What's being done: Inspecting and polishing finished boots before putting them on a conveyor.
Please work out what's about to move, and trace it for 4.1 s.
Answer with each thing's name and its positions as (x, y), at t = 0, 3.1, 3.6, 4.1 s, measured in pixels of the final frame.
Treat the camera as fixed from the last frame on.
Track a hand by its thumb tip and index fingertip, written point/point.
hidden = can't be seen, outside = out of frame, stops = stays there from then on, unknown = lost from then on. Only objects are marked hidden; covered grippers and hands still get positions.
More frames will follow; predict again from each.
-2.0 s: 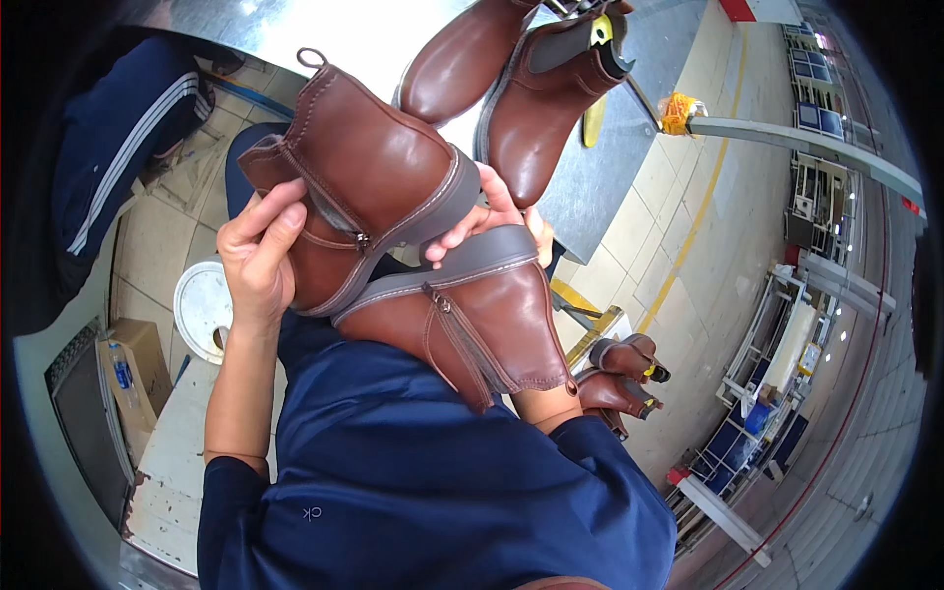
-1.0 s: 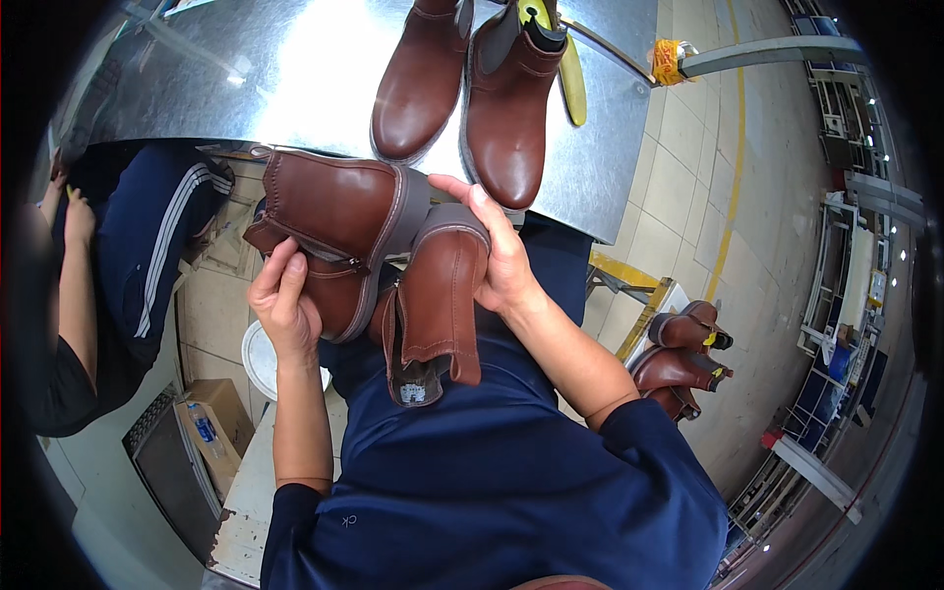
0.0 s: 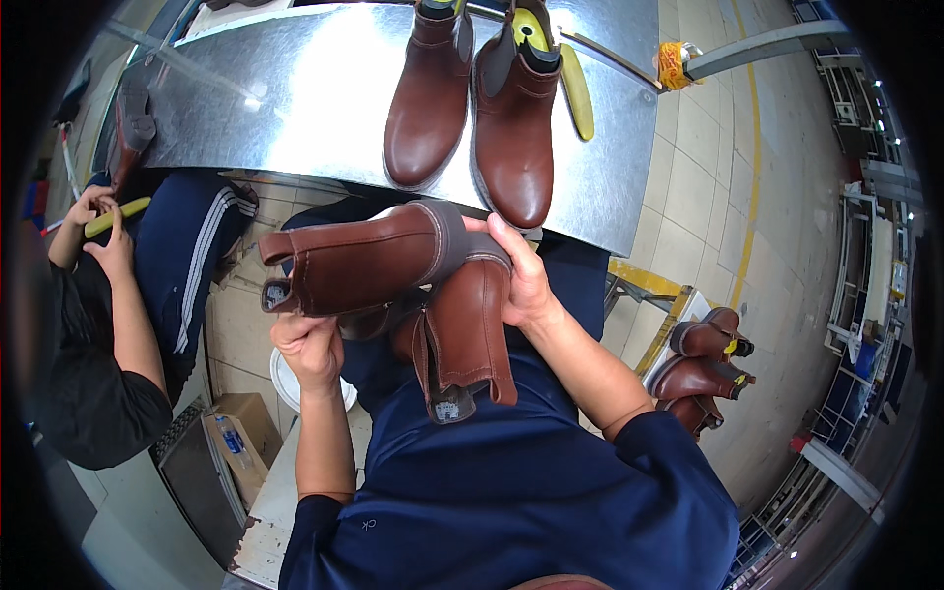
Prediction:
brown ankle boot without last: (361, 265) (409, 277) (414, 272) (408, 269)
brown ankle boot without last: (465, 324) (561, 308) (598, 301) (594, 298)
left hand: (336, 317)/(329, 306) (372, 317)/(391, 310) (371, 309)/(389, 303) (368, 307)/(384, 298)
right hand: (496, 215)/(448, 219) (625, 211)/(571, 217) (652, 199)/(598, 210) (638, 203)/(596, 222)

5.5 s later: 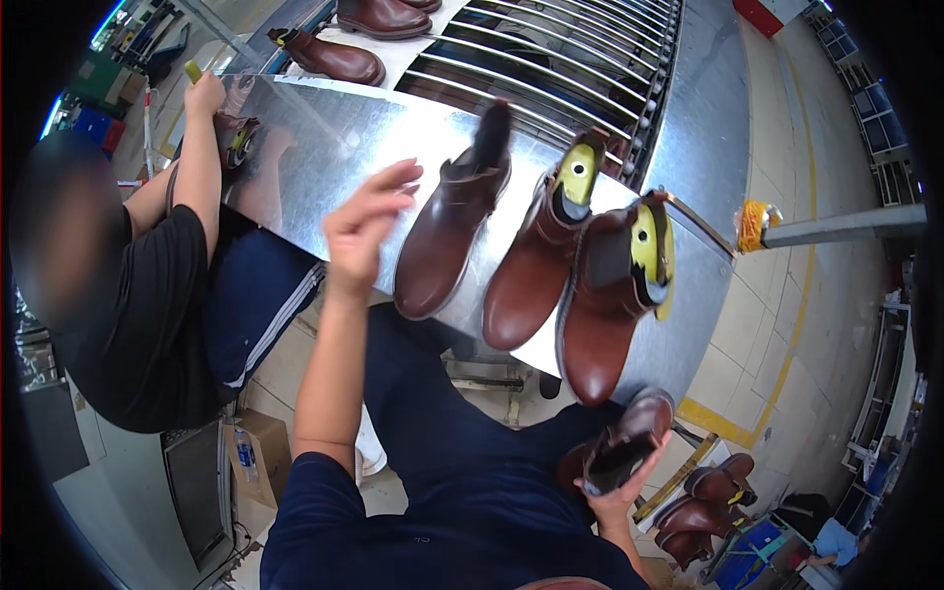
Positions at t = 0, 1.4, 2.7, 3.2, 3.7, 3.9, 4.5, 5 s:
brown ankle boot without last: (619, 447) (627, 431) (661, 435) (735, 238) (733, 249) stops
brown boot with yellow last: (609, 302) (609, 302) (609, 302) (609, 302) (609, 302) (606, 305) (623, 381) (571, 423)
brown boot with yellow last: (332, 59) (326, 150) (343, 181) stops
left hand: (405, 206)/(414, 187) (331, 148)/(309, 141) (581, 435)/(594, 394) (500, 417)/(507, 396) unknown
right hand: (576, 479)/(663, 441) (583, 461)/(615, 441) (662, 467)/(673, 420) (732, 232)/(753, 222) (594, 312)/(649, 261) (594, 303)/(628, 267) (624, 408)/(632, 391) (546, 455)/(599, 414)

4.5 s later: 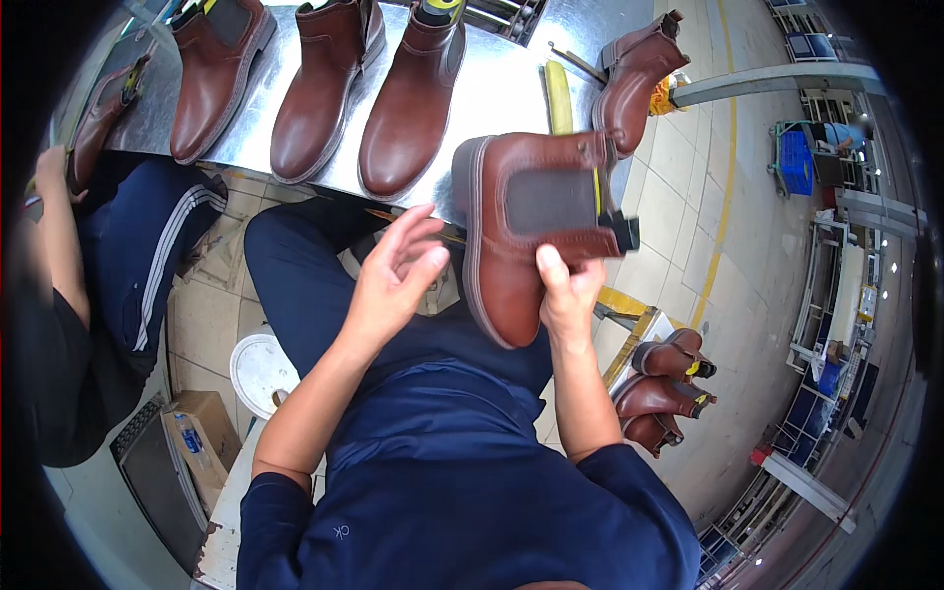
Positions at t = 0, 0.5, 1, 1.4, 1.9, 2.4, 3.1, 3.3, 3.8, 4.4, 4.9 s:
brown ankle boot without last: (320, 91) (320, 91) (320, 91) (320, 91) (342, 53) (325, 212) (400, 274) (408, 275) (409, 257) (354, 320) (286, 259)
brown boot with yellow last: (534, 221) (479, 272) (483, 265) (454, 269) (522, 157) (503, 92) stops
left hand: (442, 253)/(429, 207) (449, 254)/(444, 210) (457, 240)/(443, 184) (412, 235)/(390, 176) (349, 115)/(300, 71) (332, 260)/(307, 212) (354, 278)/(349, 255) (354, 281)/(357, 257) (350, 271)/(363, 227) (349, 353)/(320, 309) (318, 316)/(286, 293)
right hand: (541, 248)/(547, 233) (463, 322)/(512, 257) (447, 335)/(489, 263) (436, 343)/(468, 277) (524, 145)/(572, 122) (490, 177)/(496, 123) (491, 208)/(452, 177) (492, 208)/(458, 180) (507, 207)/(486, 179) (418, 295)/(413, 242) (445, 201)/(445, 175)

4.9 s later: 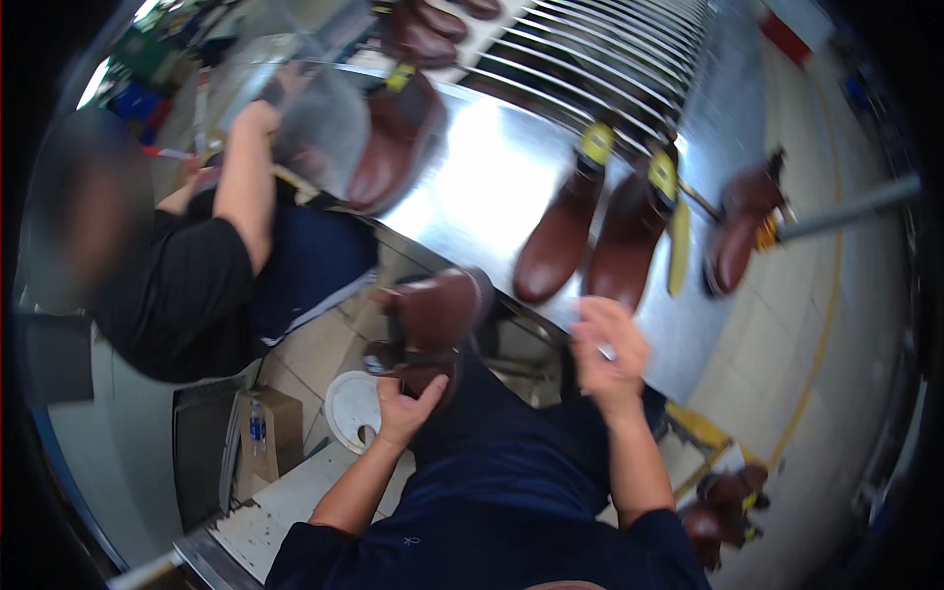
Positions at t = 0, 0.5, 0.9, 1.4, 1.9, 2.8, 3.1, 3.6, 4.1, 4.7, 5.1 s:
brown ankle boot without last: (431, 327) (440, 325) (504, 415) (599, 417) (609, 415) (611, 418) (650, 395) (673, 326) (701, 261) stops
brown boot with yellow last: (631, 236) (643, 252) (632, 265) stops
yellow-green polishing stick: (679, 248) (685, 267) (690, 281) (720, 363) (716, 362) (698, 391) (696, 414) (694, 396) (627, 458) (479, 279) (499, 204)
left hand: (444, 382)/(422, 354) (447, 372)/(431, 336) (477, 394)/(476, 368) (551, 414)/(582, 395) (558, 430)/(586, 400) (565, 431)/(596, 395) (618, 434)/(629, 367) (655, 383)/(649, 318) (587, 470)/(607, 439) (477, 305)/(479, 286) (499, 242)/(508, 222)
right hand: (579, 325)/(584, 305) (678, 237)/(687, 219) (681, 270)/(699, 246) (741, 335)/(729, 320) (728, 349)/(717, 338) (714, 369)/(701, 361) (694, 390)/(690, 371) (674, 380)/(692, 358) (636, 449)/(626, 427) (645, 343)/(678, 312) (662, 317)/(685, 294)

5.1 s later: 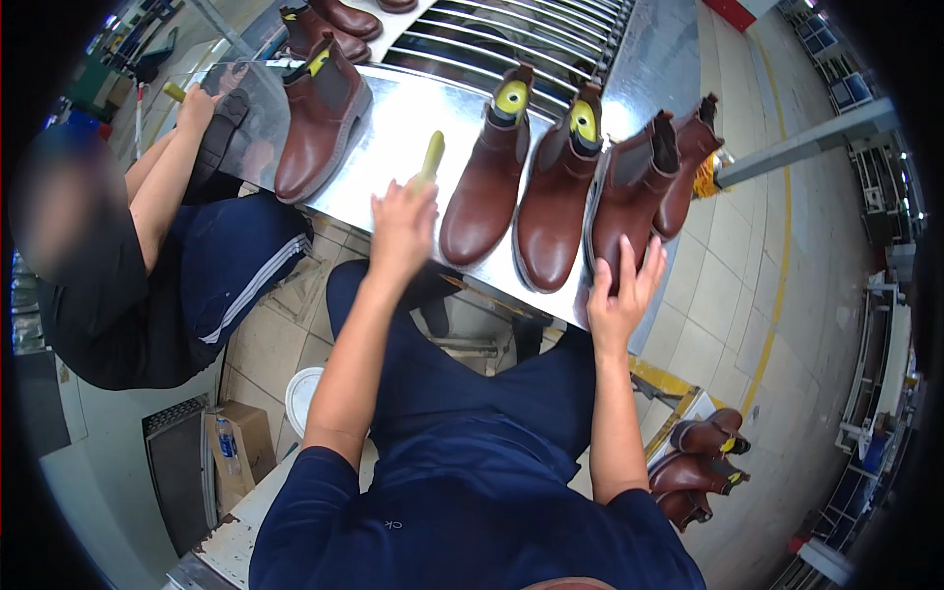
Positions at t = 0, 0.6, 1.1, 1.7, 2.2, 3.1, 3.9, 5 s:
brown boot with yellow last: (320, 125) (320, 125) (364, 127) stops
brown boot with yellow last: (325, 35) (325, 35) (325, 35) (319, 56) (289, 89) (306, 125) stops
brown boot with yellow last: (348, 18) (348, 18) (348, 18) (348, 18) (348, 18) (341, 30) (305, 32) (276, 87)
left hand: (430, 208)/(438, 187) (272, 135)/(267, 126) (345, 79)/(351, 89) (294, 20)/(280, 32) (257, 65)/(242, 52) (343, 10)/(324, 21) (301, 16)/(293, 23) (268, 108)/(258, 103)
right hand: (604, 264)/(626, 238) (572, 273)/(578, 243) (555, 305)/(573, 268) (557, 344)/(579, 305) (557, 328)/(579, 291) (562, 322)/(578, 289) (560, 334)/(578, 296) (541, 272)/(555, 234)

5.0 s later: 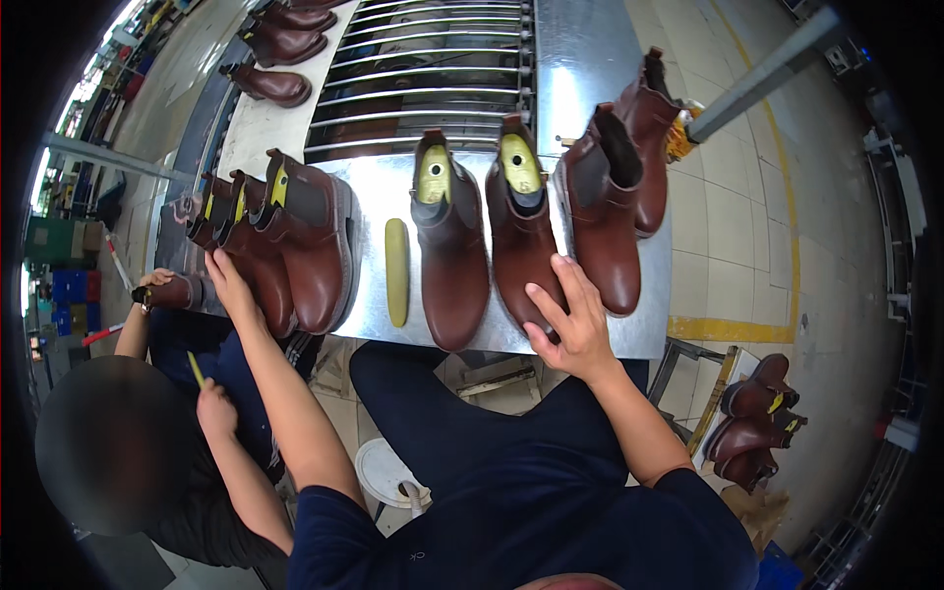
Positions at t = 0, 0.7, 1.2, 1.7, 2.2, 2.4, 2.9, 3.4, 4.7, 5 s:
brown ankle boot without last: (602, 214) (602, 214) (602, 214) (575, 190) (621, 168) (646, 130) (608, 64) (613, 58) stops
brown ankle boot without last: (649, 136) (649, 136) (649, 136) (649, 136) (653, 116) (652, 46) outside outside stops
brown boot with yellow last: (450, 248) (450, 248) (450, 248) (450, 248) (450, 248) (450, 248) (450, 248) (450, 248) (355, 264) (353, 271)
brown boot with yellow last: (524, 236) (524, 236) (524, 236) (524, 236) (524, 236) (524, 236) (524, 236) (524, 236) (424, 248) (420, 248)
brown boot with yellow last: (215, 229) (221, 261) stops
yellow-green polishing stick: (397, 271) (389, 262) (394, 261) (375, 271) (395, 262) (396, 261) (398, 263) (392, 264) (450, 329) (592, 272)
left hand: (218, 255)/(208, 250) (398, 271)/(370, 238) (396, 273)/(377, 247) (384, 267)/(369, 248) (395, 276)/(379, 255) (398, 279)/(382, 257) (402, 282)/(385, 261) (401, 279)/(374, 258) (447, 353)/(439, 334) (494, 309)/(465, 286)
right hand: (532, 324)/(532, 287) (590, 267)/(628, 229) (583, 246)/(637, 199) (555, 139)/(603, 113) (603, 111)/(625, 112) (642, 73)/(647, 63) (586, 26)/(599, 5) (650, 87)/(655, 77) (503, 262)/(471, 229) (577, 243)/(569, 233)

